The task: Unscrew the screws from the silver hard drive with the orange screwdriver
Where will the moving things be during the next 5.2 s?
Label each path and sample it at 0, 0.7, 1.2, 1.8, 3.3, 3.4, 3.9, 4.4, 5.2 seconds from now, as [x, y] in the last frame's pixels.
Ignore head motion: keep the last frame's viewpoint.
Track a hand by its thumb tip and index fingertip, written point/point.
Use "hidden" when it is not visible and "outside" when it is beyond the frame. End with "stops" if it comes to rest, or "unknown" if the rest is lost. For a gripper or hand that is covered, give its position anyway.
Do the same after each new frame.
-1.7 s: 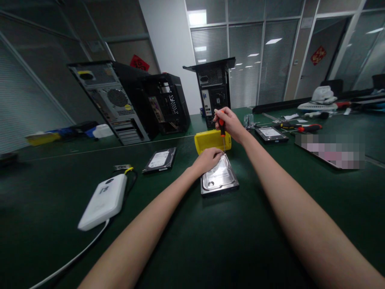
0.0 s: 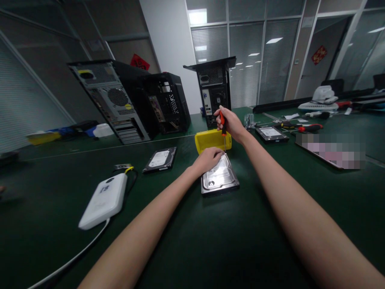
right hand: [220, 105]/[217, 115] [219, 107]/[217, 116] [219, 108]/[217, 114] [221, 106]/[218, 114] [219, 110]/[218, 116] stops

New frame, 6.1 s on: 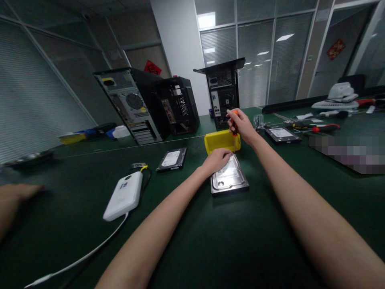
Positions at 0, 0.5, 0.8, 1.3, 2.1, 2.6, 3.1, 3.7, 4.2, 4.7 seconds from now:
right hand: [229, 111]/[230, 116] [227, 112]/[230, 119] [228, 111]/[232, 119] [237, 104]/[228, 117] [229, 111]/[230, 118] [230, 109]/[227, 119] [226, 114]/[227, 117] [226, 111]/[229, 118] [230, 109]/[228, 115] [230, 109]/[228, 117]

